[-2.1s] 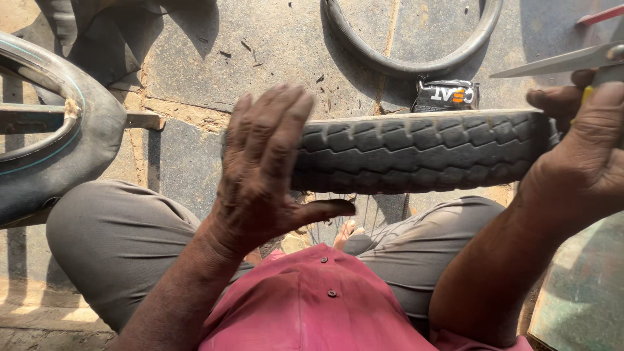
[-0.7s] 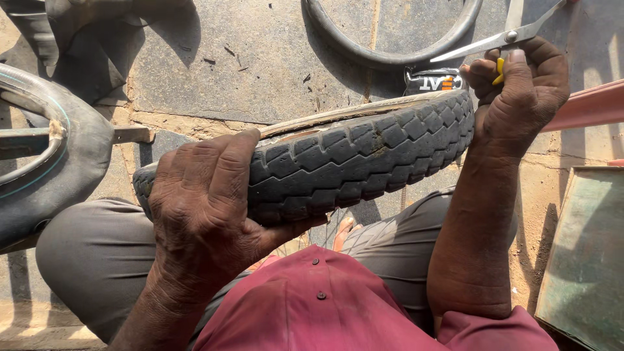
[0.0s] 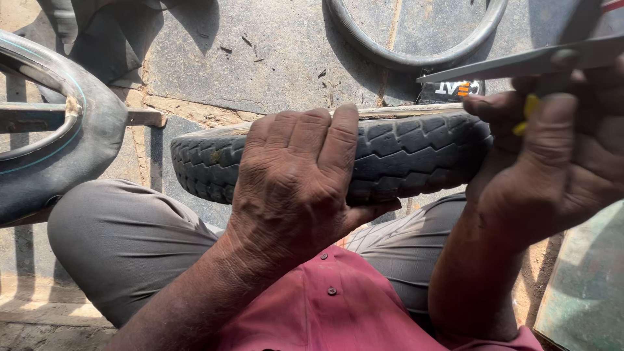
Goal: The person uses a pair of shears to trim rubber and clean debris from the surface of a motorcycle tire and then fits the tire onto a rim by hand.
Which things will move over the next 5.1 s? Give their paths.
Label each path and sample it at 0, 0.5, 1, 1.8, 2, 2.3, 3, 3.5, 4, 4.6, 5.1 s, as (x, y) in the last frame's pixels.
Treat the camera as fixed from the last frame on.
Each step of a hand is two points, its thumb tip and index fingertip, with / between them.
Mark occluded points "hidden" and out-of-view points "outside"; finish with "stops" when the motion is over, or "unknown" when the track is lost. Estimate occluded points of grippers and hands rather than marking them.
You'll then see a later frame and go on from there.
black motorcycle tire on spoked rim: (363, 158) (347, 168) (340, 174) (344, 174) (343, 171) (343, 174) (342, 180) (347, 143) (351, 138) (306, 125) (317, 132)
metal shears with yellow handle: (564, 59) (608, 48) (613, 181) (563, 202) (563, 196) (537, 195) (586, 147) (591, 66) (591, 49) (534, 51) (514, 43)
left hand: (394, 211)/(348, 109) (348, 220)/(280, 119) (348, 224)/(277, 121) (353, 220)/(280, 117) (352, 219)/(279, 117) (351, 219)/(279, 118) (351, 226)/(282, 123) (294, 199)/(225, 90) (283, 182)/(228, 105) (329, 174)/(257, 66) (361, 181)/(295, 68)
right hand: (561, 115)/(551, 90) (596, 96)/(573, 71) (610, 186)/(589, 181) (582, 210)/(566, 210) (584, 212)/(574, 210) (563, 211)/(553, 193) (588, 185)/(560, 195) (569, 110)/(608, 83) (580, 84)/(595, 69) (543, 67)/(553, 60) (504, 90)/(515, 79)

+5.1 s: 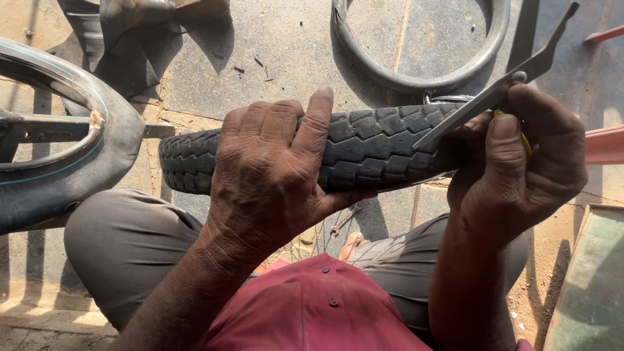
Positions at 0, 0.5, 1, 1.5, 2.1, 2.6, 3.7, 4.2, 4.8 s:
black motorcycle tire on spoked rim: (336, 151) (330, 156) (332, 154) (337, 140) (348, 141) (360, 144) (389, 139) (378, 157) (374, 161)
metal shears with yellow handle: (517, 78) (539, 71) (551, 66) (562, 63) (565, 73) (612, 90) hidden (553, 101) (542, 102)
left hand: (378, 197)/(321, 95) (299, 205)/(228, 106) (312, 198)/(240, 114) (326, 186)/(255, 99) (342, 187)/(277, 101) (360, 184)/(302, 102) (361, 185)/(320, 94) (353, 194)/(310, 114) (355, 195)/(310, 117)
right hand: (509, 119)/(518, 109) (525, 105)/(531, 96) (543, 102)/(541, 91) (554, 99)/(553, 85) (556, 98)/(561, 91) (567, 123)/(583, 118) (489, 112)/(482, 102) (527, 130)/(526, 120) (521, 124)/(524, 117)

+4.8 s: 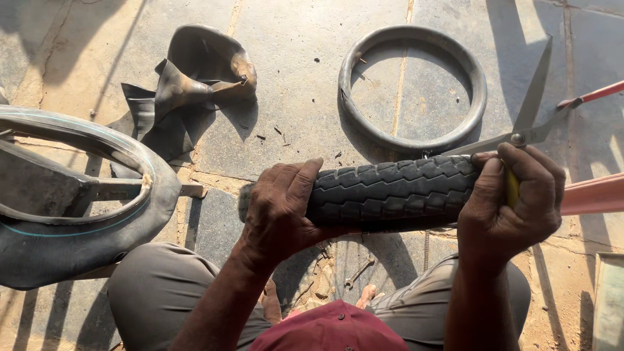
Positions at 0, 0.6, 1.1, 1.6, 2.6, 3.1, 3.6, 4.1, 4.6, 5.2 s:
black motorcycle tire on spoked rim: (375, 193) (355, 191) (357, 196) (358, 185) (358, 190) (359, 190) (359, 195) (364, 197) (368, 192) (368, 205)
metal shears with yellow handle: (518, 139) (525, 136) (555, 151) (546, 153) (515, 166) (491, 163) outside (517, 131) (587, 58) (506, 144)
left hand: (361, 225)/(319, 157) (361, 228)/(316, 159) (355, 235)/(312, 164) (353, 221)/(308, 155) (355, 222)/(309, 157) (354, 227)/(310, 161) (357, 224)/(311, 162) (357, 229)/(314, 164) (358, 229)/(312, 163) (370, 239)/(329, 170)
right hand: (503, 158)/(505, 152) (512, 157)/(559, 137) (555, 179)/(562, 150) (517, 158)/(534, 149) (612, 172)/(527, 131) (498, 178)/(494, 147) (618, 199)/outside (521, 183)/(533, 128) (618, 121)/outside (495, 152)/(511, 121)

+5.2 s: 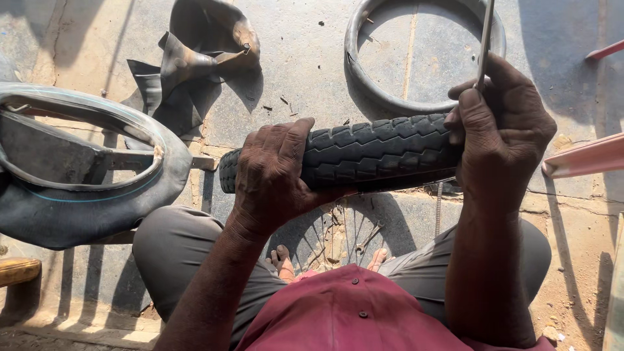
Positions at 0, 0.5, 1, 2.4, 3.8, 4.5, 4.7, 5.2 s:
black motorcycle tire on spoked rim: (351, 156) (352, 161) (359, 166) (356, 143) (343, 112) (338, 109) stops
metal shears with yellow handle: (480, 84) (477, 92) (474, 101) (468, 83) (420, 66) (420, 59) stops
left hand: (355, 190)/(311, 123) (354, 191)/(311, 125) (356, 196)/(313, 131) (375, 175)/(331, 102) (366, 141)/(322, 71) (365, 138)/(316, 71) (365, 139)/(317, 69) (368, 136)/(322, 66)
right hand: (469, 94)/(483, 61) (465, 103)/(475, 75) (462, 110)/(473, 83) (456, 97)/(472, 67) (390, 140)/(400, 67) (389, 135)/(401, 63) (389, 133)/(401, 63) (392, 128)/(403, 63)

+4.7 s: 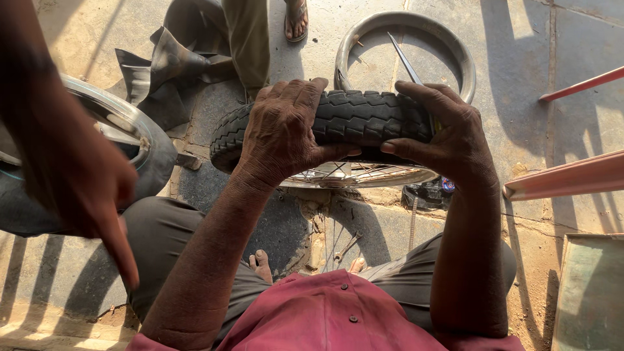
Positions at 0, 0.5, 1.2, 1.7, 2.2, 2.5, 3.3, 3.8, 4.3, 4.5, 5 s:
metal shears with yellow handle: (417, 83) (419, 80) (417, 81) (418, 80) (414, 79) (414, 79) (417, 81) (417, 83) (417, 83) (419, 84) (520, 82)
right hand: (384, 151)/(400, 86) (387, 147)/(401, 86) (383, 148)/(400, 84) (383, 146)/(398, 83) (382, 147)/(395, 84) (381, 151)/(397, 86) (381, 149)/(398, 87) (381, 151)/(398, 88) (382, 152)/(399, 89) (381, 152)/(399, 90) (502, 113)/(509, 95)

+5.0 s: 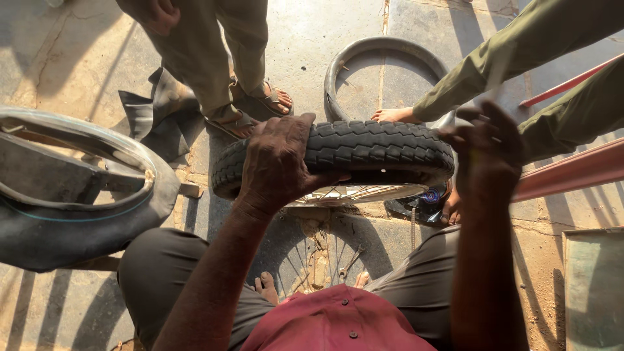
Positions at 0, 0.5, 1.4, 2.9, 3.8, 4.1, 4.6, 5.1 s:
black motorcycle tire on spoked rim: (333, 151) (330, 150) (333, 155) (345, 160) (338, 162) (331, 159) stops
metal shears with yellow handle: (490, 98) hidden hidden (562, 175) (450, 103) (449, 101) stops
left hand: (349, 178)/(308, 117) (348, 178)/(306, 117) (351, 180)/(308, 120) (355, 184)/(313, 127) (355, 190)/(316, 126) (353, 187)/(314, 124) stops
right hand: (479, 126)/(482, 109) (485, 257)/(522, 242) (431, 134)/(454, 115) (547, 136)/(552, 128) (447, 112)/(449, 98) stops

